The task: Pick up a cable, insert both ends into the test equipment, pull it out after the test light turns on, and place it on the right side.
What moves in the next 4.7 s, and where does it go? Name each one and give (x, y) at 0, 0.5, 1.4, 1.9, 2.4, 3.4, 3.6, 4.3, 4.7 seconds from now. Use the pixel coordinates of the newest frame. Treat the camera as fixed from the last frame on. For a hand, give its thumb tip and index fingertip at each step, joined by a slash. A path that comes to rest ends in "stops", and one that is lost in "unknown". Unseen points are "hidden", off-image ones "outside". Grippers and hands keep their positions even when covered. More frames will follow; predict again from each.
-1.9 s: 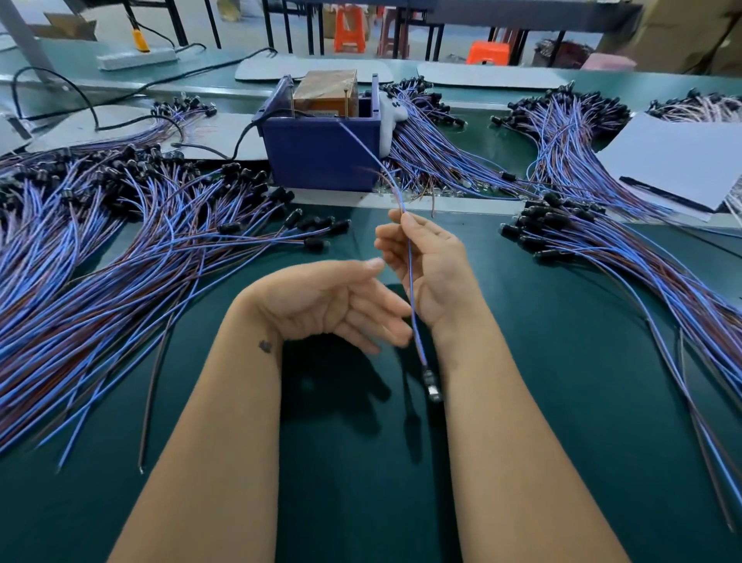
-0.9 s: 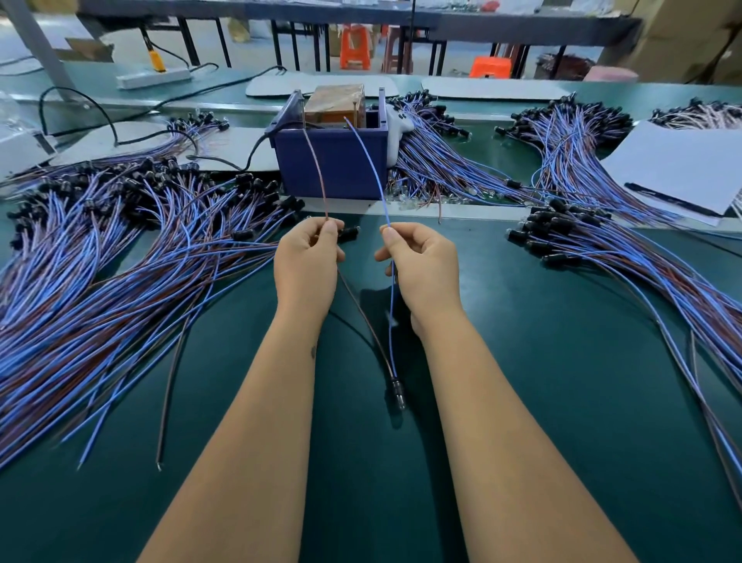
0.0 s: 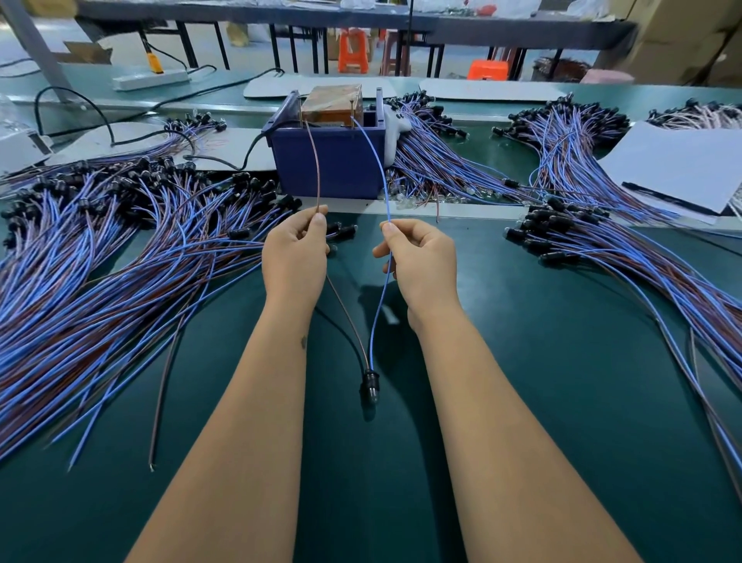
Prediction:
blue and brown cable with bulb: (388, 258) (399, 257) (378, 262) (375, 262) (375, 262) (351, 246) (373, 210) (490, 278) (672, 302)
left hand: (314, 213)/(326, 204) (308, 214)/(322, 207) (309, 214)/(325, 208) (308, 215)/(324, 208) (308, 215)/(324, 209) (318, 211)/(325, 221) (339, 203)/(344, 207) (367, 260)/(382, 245) (339, 260)/(330, 226)
right hand: (389, 224)/(381, 227) (402, 226)/(395, 232) (368, 224)/(361, 228) (367, 222)/(359, 223) (364, 223)/(358, 222) (350, 257)/(356, 266) (402, 215)/(399, 221) (489, 243)/(480, 229) (623, 261)/(615, 240)

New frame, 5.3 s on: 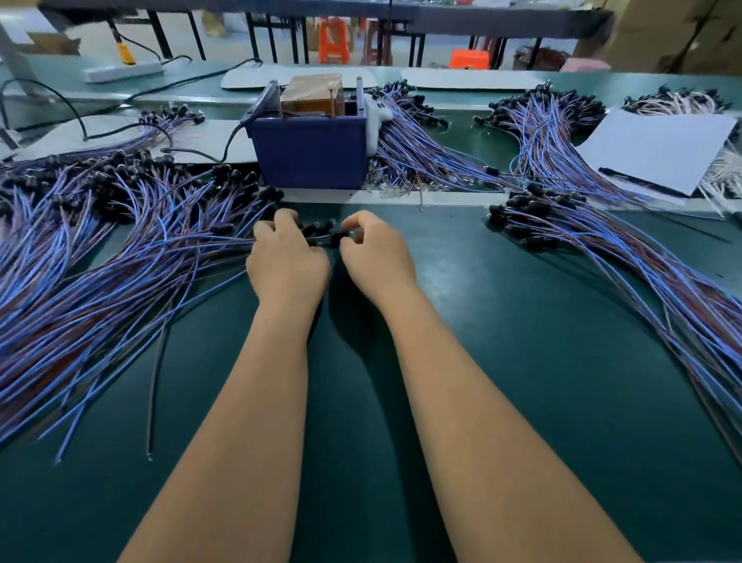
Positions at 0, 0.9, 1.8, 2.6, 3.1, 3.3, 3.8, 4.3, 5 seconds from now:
blue and brown cable with bulb: (203, 250) (206, 254) (391, 234) (351, 229) (372, 239) stops
left hand: (309, 247)/(289, 219) (300, 209)/(305, 189) (360, 224)/(375, 260) (335, 216)/(346, 228) (304, 219)/(319, 211) (291, 218)/(294, 202) (275, 219)/(280, 201) (268, 218)/(276, 200) (272, 212)/(279, 199)
right hand: (349, 243)/(339, 229) (344, 244)/(325, 243) (377, 212)/(374, 202) (348, 229)/(346, 236) (372, 224)/(364, 217) (372, 226)/(363, 221) (371, 225)/(363, 220) (372, 227)/(363, 217) (373, 224)/(364, 214)

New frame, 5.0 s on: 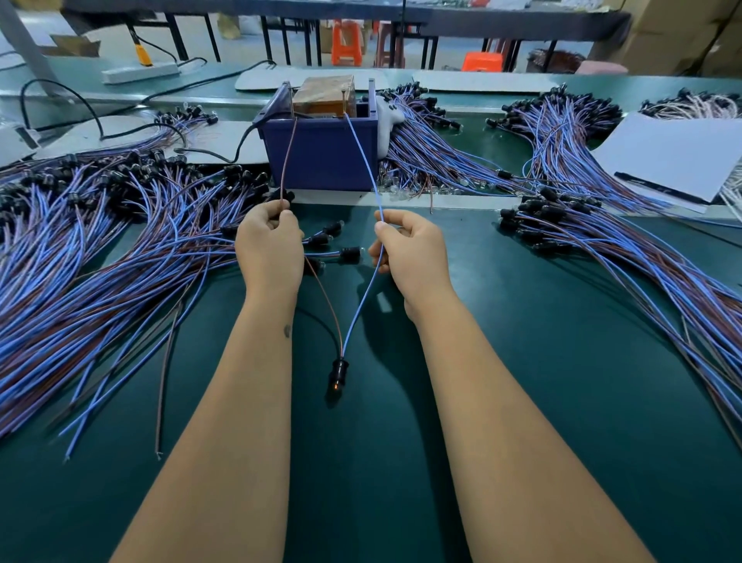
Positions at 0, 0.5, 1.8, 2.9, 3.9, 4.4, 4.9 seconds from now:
blue and brown cable with bulb: (383, 238) (355, 239) (534, 269) hidden hidden hidden hidden
blue and brown cable with bulb: hidden hidden (206, 248) (298, 199) (386, 223) (371, 225) (396, 230)
left hand: (282, 213)/(289, 200) (352, 213)/(357, 218) (427, 278)/(438, 278) (327, 221)/(337, 232) (392, 251)/(400, 273) (364, 213)/(377, 209) (334, 217)/(353, 215)
right hand: (382, 227)/(373, 216) (354, 231)/(343, 229) (522, 235)/(517, 219) (403, 216)/(399, 221) (379, 217)/(377, 229) (369, 224)/(364, 234) (397, 216)/(389, 221)

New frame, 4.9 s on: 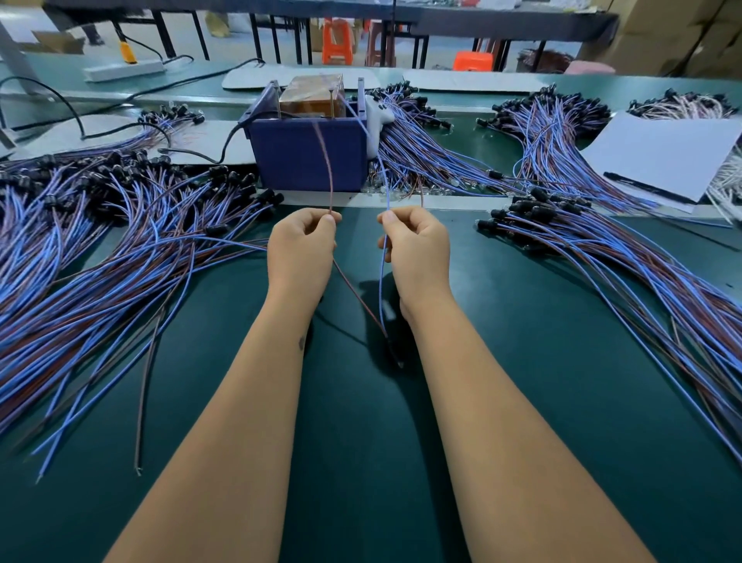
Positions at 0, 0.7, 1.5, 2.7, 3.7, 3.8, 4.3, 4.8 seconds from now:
blue and brown cable with bulb: (386, 232) (384, 230) (380, 237) (376, 238) (350, 242) (344, 242) (357, 205) (432, 276)
left hand: (323, 219)/(343, 216) (299, 225)/(312, 225) (295, 235)/(303, 234) (298, 232)/(309, 229) (337, 222)/(345, 222) (335, 212)/(340, 219) (316, 194)/(339, 208) (398, 280)/(411, 275)
right hand: (387, 217)/(378, 222) (385, 226)/(374, 207) (380, 230)/(362, 209) (378, 234)/(357, 216) (353, 236)/(348, 230) (344, 239)/(343, 238) (385, 204)/(379, 198) (438, 239)/(415, 221)

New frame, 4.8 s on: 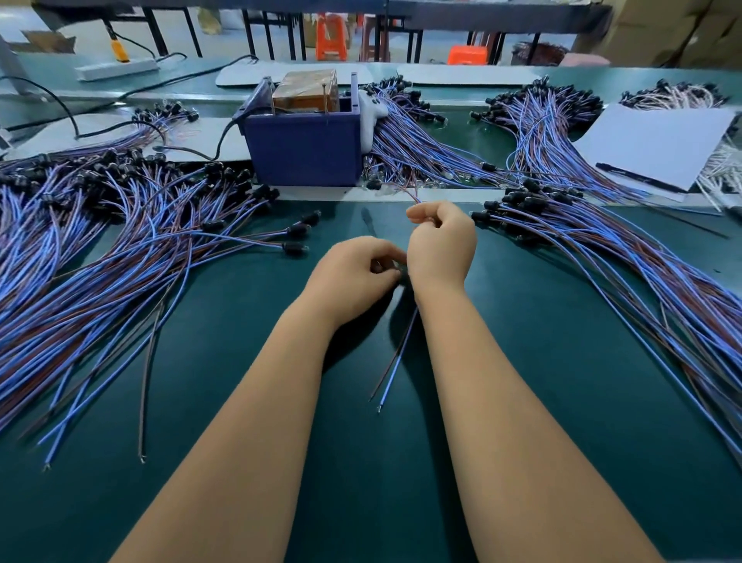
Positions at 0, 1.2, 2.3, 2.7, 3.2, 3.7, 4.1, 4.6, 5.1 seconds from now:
blue and brown cable with bulb: (427, 267) (564, 286) hidden hidden hidden hidden hidden hidden hidden
blue and brown cable with bulb: hidden hidden (195, 253) (261, 247) (399, 213) (341, 223) (355, 225) (349, 236) (368, 228)
left hand: (393, 272)/(406, 267) (304, 244)/(293, 221) (310, 250)/(330, 217) (310, 208)/(320, 194) (403, 262)/(417, 310) (341, 222)/(359, 223) (334, 222)/(356, 228) (322, 225)/(336, 224) (302, 218)/(319, 209)
right hand: (432, 231)/(409, 213) (413, 237)/(417, 235) (341, 249)/(332, 231) (390, 225)/(375, 221) (403, 214)/(390, 204) (350, 245)/(337, 244) (354, 232)/(345, 239) (350, 234)/(343, 244) (369, 220)/(362, 219)

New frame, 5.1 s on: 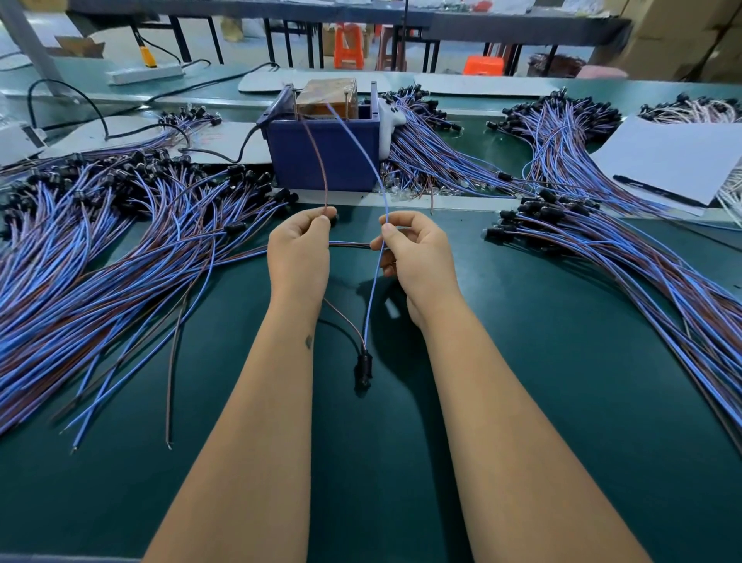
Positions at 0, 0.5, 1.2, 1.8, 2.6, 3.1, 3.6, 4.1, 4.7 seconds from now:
blue and brown cable with bulb: (385, 232) (393, 232) (393, 230) (394, 231) (395, 232) (388, 233) (387, 236) (341, 222) (421, 248)
left hand: (321, 221)/(338, 212) (318, 230)/(340, 222) (311, 214)/(330, 206) (306, 214)/(322, 206) (300, 214)/(319, 206) (300, 214)/(319, 205) (332, 216)/(348, 211) (321, 196)/(338, 205) (411, 234)/(417, 265)
right hand: (386, 225)/(380, 223) (395, 226)/(390, 224) (392, 226)/(389, 226) (394, 228)/(389, 227) (396, 232)/(392, 229) (392, 236)/(384, 229) (387, 227)/(381, 223) (342, 248)/(339, 248) (443, 193)/(437, 184)

